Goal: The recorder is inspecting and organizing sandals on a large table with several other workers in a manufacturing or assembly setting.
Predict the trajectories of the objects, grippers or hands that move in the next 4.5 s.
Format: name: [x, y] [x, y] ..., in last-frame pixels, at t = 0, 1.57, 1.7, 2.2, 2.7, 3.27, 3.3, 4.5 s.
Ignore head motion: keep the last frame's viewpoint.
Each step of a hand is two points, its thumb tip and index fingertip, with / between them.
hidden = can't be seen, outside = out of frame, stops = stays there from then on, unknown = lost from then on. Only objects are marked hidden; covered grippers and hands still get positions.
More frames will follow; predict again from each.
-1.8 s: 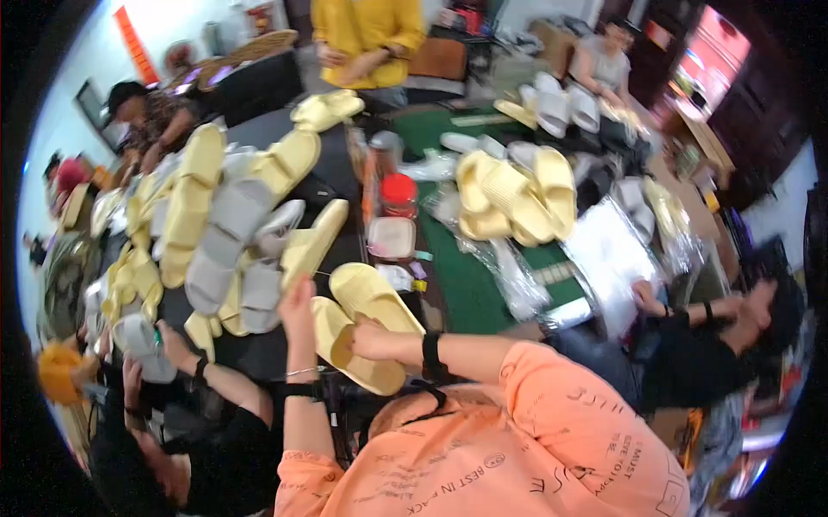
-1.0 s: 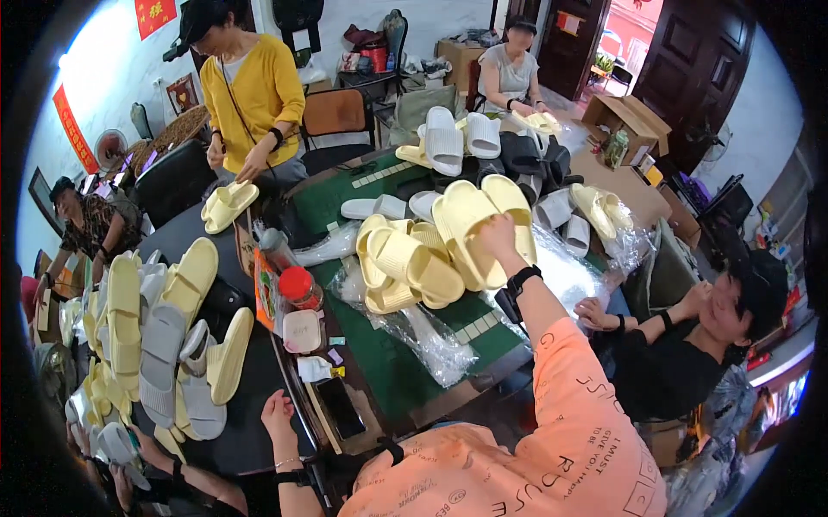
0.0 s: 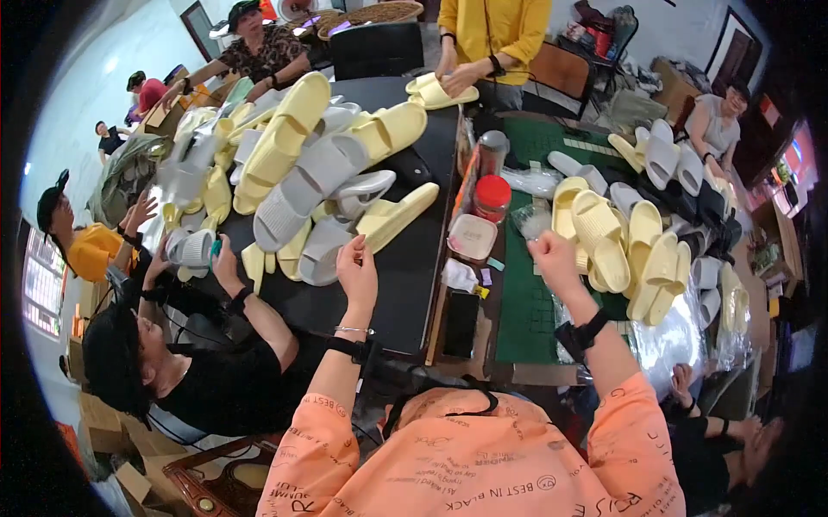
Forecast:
pair of gray sandals: [308, 189] [308, 189] [301, 186] [320, 179] [412, 228] [464, 232] [462, 234] [394, 321]
left hand: [369, 250]/[364, 242] [336, 235]/[318, 227] [297, 217]/[263, 220] [308, 210]/[282, 230] [366, 267]/[383, 272] [379, 282]/[385, 288] [377, 285]/[380, 290] [380, 342]/[367, 330]
right hand: [534, 246]/[542, 252] [389, 268]/[405, 255] [380, 278]/[388, 264] [398, 285]/[397, 277] [406, 279]/[404, 249] [473, 252]/[472, 221] [483, 240]/[481, 212] [402, 330]/[402, 333]

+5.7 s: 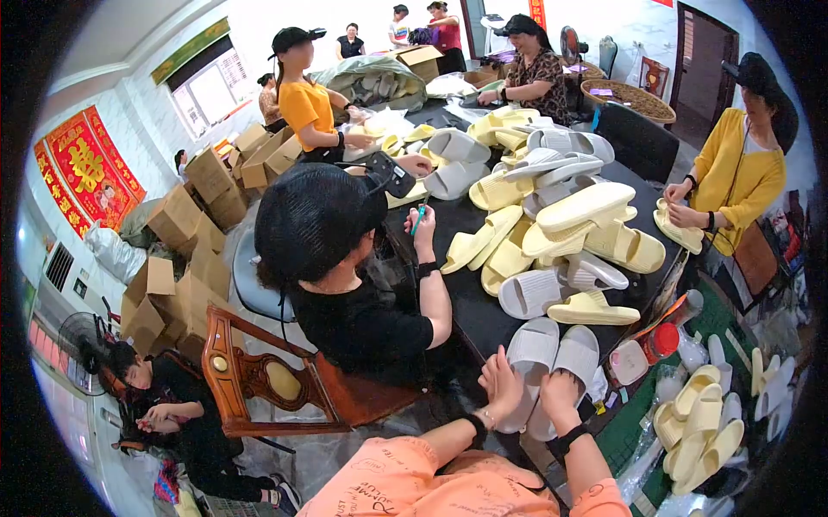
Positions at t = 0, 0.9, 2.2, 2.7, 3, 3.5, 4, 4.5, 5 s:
left hand: [514, 372]/[506, 356] [538, 364]/[517, 359] [542, 368]/[521, 363] [543, 364]/[521, 358] [537, 362]/[514, 359] [540, 381]/[530, 366] [548, 385]/[553, 389] [547, 370]/[550, 371] [539, 331]/[536, 333]
right hand: [546, 378]/[555, 378] [626, 504]/[623, 507] [613, 511]/[610, 511] outside outside [589, 432]/[588, 439] [566, 385]/[568, 387] [535, 390]/[532, 388] [517, 383]/[509, 380]

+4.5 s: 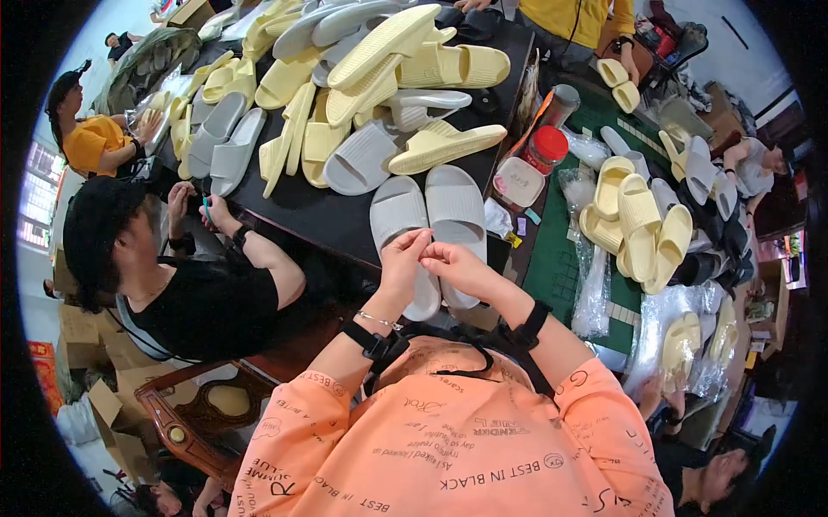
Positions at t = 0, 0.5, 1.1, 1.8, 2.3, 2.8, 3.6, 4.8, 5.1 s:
left hand: [426, 234]/[432, 233] [400, 195]/[400, 198] [402, 197]/[403, 198] [420, 179]/[427, 171] [447, 189]/[448, 190] [444, 183]/[442, 187] [428, 176]/[426, 177] [432, 183]/[429, 183] [440, 179]/[438, 179]
right hand: [427, 262]/[423, 262] [408, 260]/[399, 262] [406, 257]/[400, 261] [482, 273]/[479, 267] [445, 252]/[445, 247] [455, 242]/[454, 238] [450, 269]/[442, 262] unknown

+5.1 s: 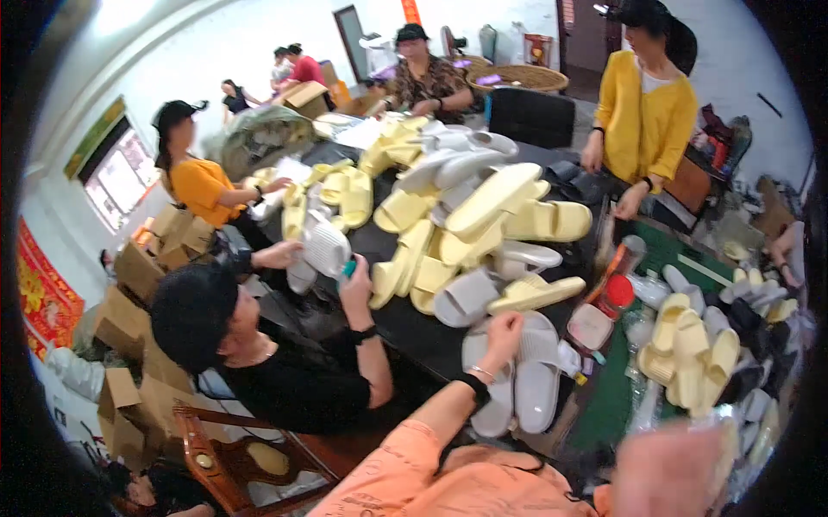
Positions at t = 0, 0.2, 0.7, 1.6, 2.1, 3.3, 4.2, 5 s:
left hand: [510, 317]/[508, 317] [499, 309]/[499, 310] [501, 325]/[505, 322] [496, 319]/[496, 313] [498, 321]/[499, 321] [492, 317]/[499, 318] stops

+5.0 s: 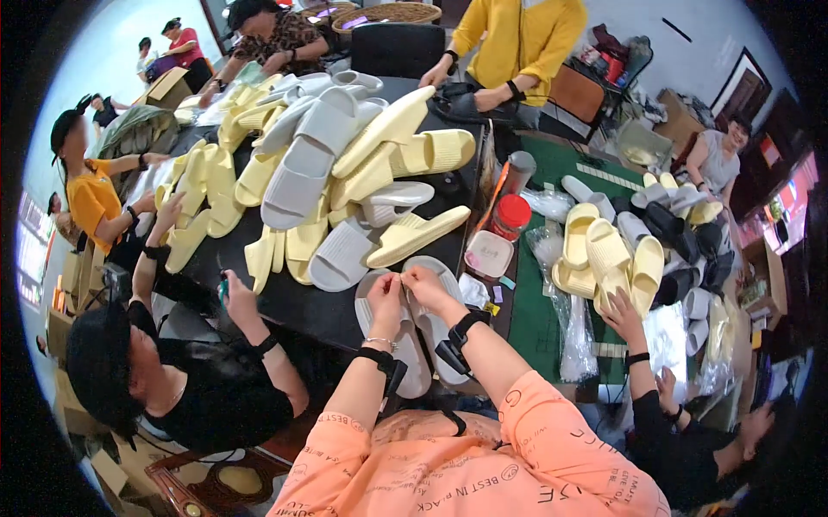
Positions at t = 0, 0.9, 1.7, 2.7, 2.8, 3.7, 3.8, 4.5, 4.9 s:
pair of gray sandals: [414, 326] [414, 326] [414, 326] [414, 326] [413, 325] [450, 332] [461, 334] [622, 329] [693, 299]
left hand: [396, 277]/[399, 278] [391, 269]/[394, 270] [390, 268]/[395, 272] [385, 263]/[387, 267] [377, 263]/[379, 269] outside unknown
right hand: [401, 274]/[405, 282] [399, 268]/[400, 271] [399, 272]/[402, 274] [404, 279]/[412, 277] [399, 286]/[407, 284] [449, 361]/[454, 349] [462, 362]/[468, 350] [615, 333]/[625, 322] [688, 304]/[696, 302]

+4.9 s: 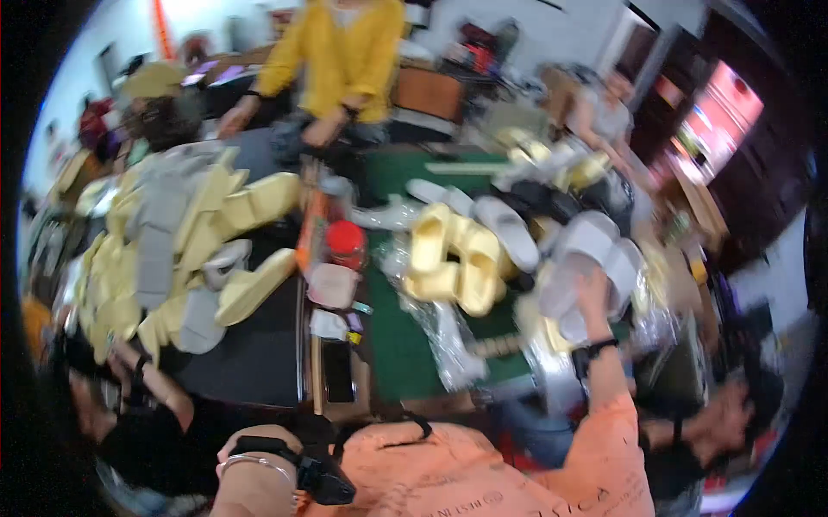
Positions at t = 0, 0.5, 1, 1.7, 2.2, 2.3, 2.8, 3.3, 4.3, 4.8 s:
pair of gray sandals: [589, 271] [577, 264] [571, 271] stops
pair of gray sandals: [158, 239] [158, 239] [158, 239] [158, 239] [167, 230] [163, 229] [244, 278] [300, 305] [283, 369] [281, 366]
right hand: [584, 278]/[595, 273] [570, 266]/[578, 256] [392, 278]/[388, 263] [253, 332]/[247, 315] [294, 354]/[293, 346] [294, 355]/[293, 347] [256, 331]/[262, 289] [315, 309]/[310, 291] [318, 345]/[327, 338] [373, 339]/[376, 336]

